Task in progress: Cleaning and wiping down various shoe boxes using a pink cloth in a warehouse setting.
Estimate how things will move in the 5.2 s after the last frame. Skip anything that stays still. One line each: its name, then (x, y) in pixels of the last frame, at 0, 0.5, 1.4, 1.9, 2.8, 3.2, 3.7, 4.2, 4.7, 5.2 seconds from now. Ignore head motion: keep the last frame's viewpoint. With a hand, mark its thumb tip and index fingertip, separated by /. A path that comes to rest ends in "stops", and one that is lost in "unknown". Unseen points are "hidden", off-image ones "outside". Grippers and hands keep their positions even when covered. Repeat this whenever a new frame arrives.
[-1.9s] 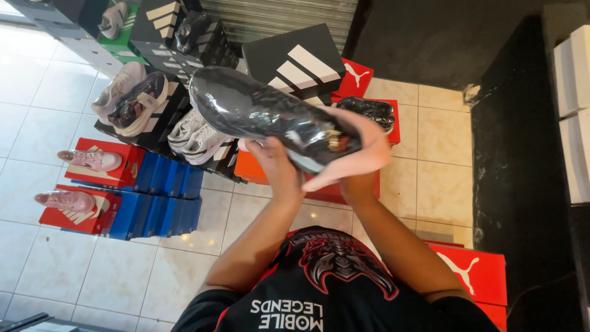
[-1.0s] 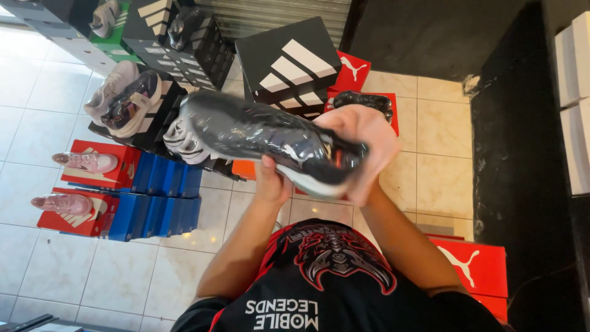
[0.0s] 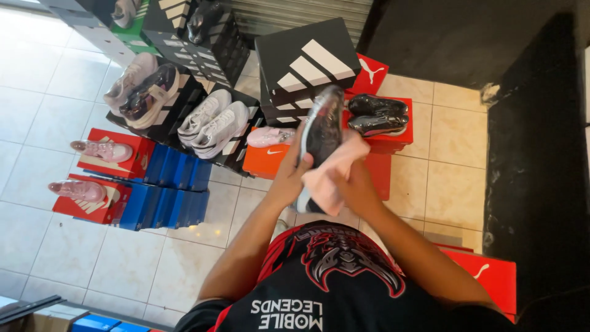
black sneaker wrapped in plastic: (321, 143) (331, 163) (286, 127) (275, 124) (321, 146) (335, 161) (327, 166) (343, 153) (344, 141) (351, 153)
pink cloth: (334, 171) (355, 152) (338, 167) (349, 169) (366, 163) (357, 165) (339, 182) (350, 141) (314, 139) (304, 142)
left hand: (316, 153)/(308, 121) (322, 169)/(319, 137) (269, 134)/(261, 113) (267, 146)/(247, 124) (295, 136)/(293, 124) (326, 170)/(318, 130) (305, 156)/(318, 136) (332, 146)/(344, 137) (324, 131)/(338, 134) (324, 121)/(336, 131)
right hand: (329, 166)/(336, 146) (345, 153)/(352, 131) (342, 176)/(342, 158) (319, 183)/(334, 158) (361, 162)/(356, 158) (355, 169)/(369, 134) (340, 183)/(368, 142) (359, 178)/(347, 134) (316, 173)/(303, 141) (302, 171)/(303, 136)

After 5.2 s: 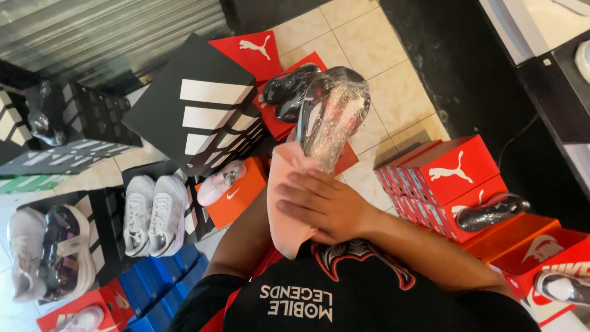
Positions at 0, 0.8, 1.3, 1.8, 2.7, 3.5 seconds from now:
black sneaker wrapped in plastic: (321, 143) (335, 166) (385, 173) (549, 237) (494, 252) (477, 218)
pink cloth: (290, 198) (375, 138) (430, 154) (477, 272) hidden (422, 246)
left hand: (277, 136)/(293, 133) (329, 142)/(349, 147) (377, 145)/(397, 154) (512, 256)/(565, 224) (489, 268)/(494, 281) (462, 234)/(465, 235)
right hand: (311, 228)/(284, 193) (374, 161)/(379, 120) (400, 188)/(424, 147) (487, 282)/(477, 277) (473, 259)/(465, 246) (441, 245)/(436, 238)

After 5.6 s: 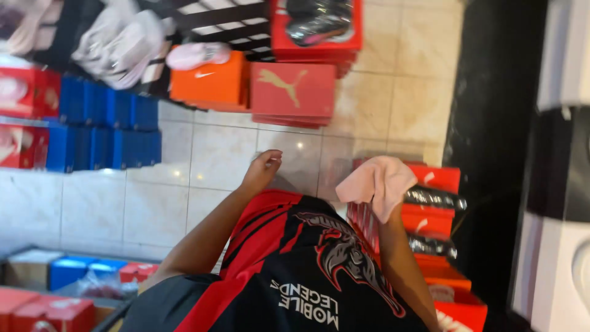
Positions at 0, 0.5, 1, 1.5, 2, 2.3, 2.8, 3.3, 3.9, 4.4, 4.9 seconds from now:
pink cloth: (376, 183) (294, 166) (236, 114) (168, 60) (158, 64) (158, 31) outside outside (236, 72) (205, 96) (190, 95)
pink sneaker wrapped in plastic: (198, 56) (198, 56) (198, 56) (180, 73) (173, 74) (157, 32) outside outside outside hidden hidden
orange Nike shoe box: (206, 79) (206, 79) (206, 79) (206, 79) (206, 79) (206, 79) (206, 79) (206, 79) (206, 79) (196, 88) (177, 80)
large black Adidas shoe box: outside outside outside outside outside outside outside outside (230, 10) (230, 10) hidden
left hand: (280, 162)/(283, 153) (196, 154)/(196, 146) (151, 105)/(152, 104) (152, 73)/(150, 73) (142, 72)/(143, 68) (103, 22)/(100, 7) outside outside (127, 42)/(129, 39) (161, 85)/(156, 88) (139, 66)/(138, 71)
right hand: (381, 191)/(386, 183) (316, 162)/(307, 151) (240, 103)/(243, 98) (160, 45)/(171, 44) (152, 47)/(170, 47) (154, 13)/(172, 8) outside outside (248, 52)/(255, 56) (210, 83)/(218, 87) (190, 83)/(206, 83)

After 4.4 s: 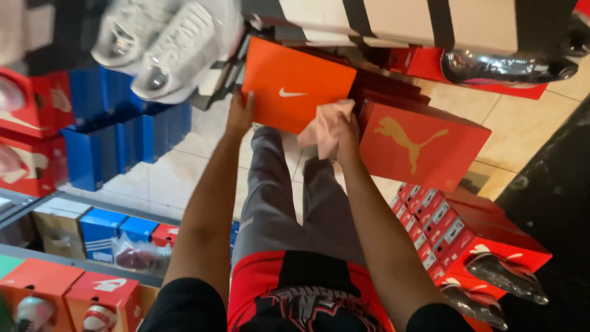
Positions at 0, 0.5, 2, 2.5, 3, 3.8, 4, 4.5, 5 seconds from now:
pink cloth: (325, 127) (319, 146) (516, 135) (505, 125) (492, 117) (447, 123) (488, 167) (520, 174) (535, 169)
orange Nike shoe box: (297, 90) (288, 101) (429, 140) (432, 149) (431, 149) (455, 144) (454, 147) (458, 148) (464, 158)
left hand: (255, 92)/(241, 86) (254, 102)/(242, 97) (395, 149)/(382, 126) (395, 153)/(387, 131) (391, 151)/(382, 130) (393, 147)/(395, 125) (385, 144)/(392, 124) (398, 146)/(393, 124) (419, 138)/(405, 114)
right hand: (339, 114)/(343, 112) (326, 133)/(340, 123) (516, 133)/(520, 115) (499, 103)/(498, 98) (484, 99)/(468, 104) (432, 146)/(446, 125) (468, 190)/(467, 162) (504, 167)/(517, 174) (538, 166)/(562, 143)

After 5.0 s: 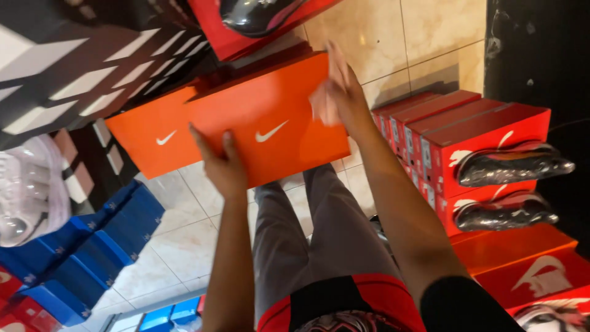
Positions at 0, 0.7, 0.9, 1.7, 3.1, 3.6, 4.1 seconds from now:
pink cloth: (327, 92) (260, 121) (220, 141) (205, 123) (240, 119) (229, 118) (249, 122)
orange Nike shoe box: (267, 124) (287, 104) (279, 110) (273, 115) (258, 115) (266, 115) (268, 109)
left hand: (225, 132)/(185, 123) (260, 139)/(236, 130) (278, 134)/(262, 110) (196, 120)/(180, 99) (211, 149)/(190, 128) stops
right hand: (324, 89)/(330, 50) (284, 142)/(270, 109) (290, 118)/(289, 84) (277, 125)/(284, 84) (238, 160)/(218, 134) (252, 121)/(219, 123) (252, 155)/(233, 137)

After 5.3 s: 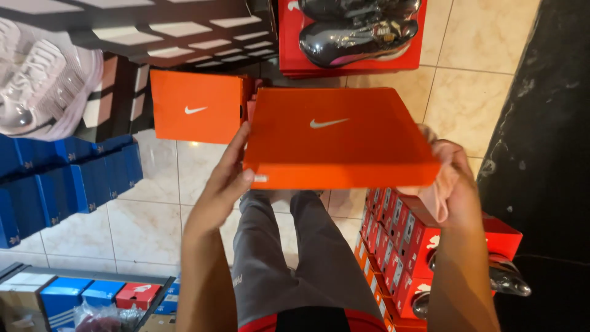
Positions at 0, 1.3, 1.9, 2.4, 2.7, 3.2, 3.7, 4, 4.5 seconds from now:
pink cloth: (441, 183) (374, 35) (337, 60) (330, 77) (360, 69) (320, 56) (331, 67) (338, 62) (457, 216)
orange Nike shoe box: (336, 134) (355, 97) (361, 103) (360, 96) (370, 106) (361, 107) (371, 112) (371, 112) (376, 132)
left hand: (253, 169)/(244, 123) (288, 20)/(290, 28) (286, 28)/(285, 19) (283, 29)/(281, 20) (295, 35)/(291, 28) (296, 33)/(291, 18) (299, 41)/(298, 27) (298, 42)/(295, 28) (249, 131)/(280, 86)
right hand: (431, 165)/(436, 162) outside (337, 64)/(347, 34) (322, 97)/(328, 69) (345, 90)/(362, 54) (314, 79)/(313, 51) (329, 78)/(325, 57) (337, 74)/(335, 51) (463, 201)/(450, 210)

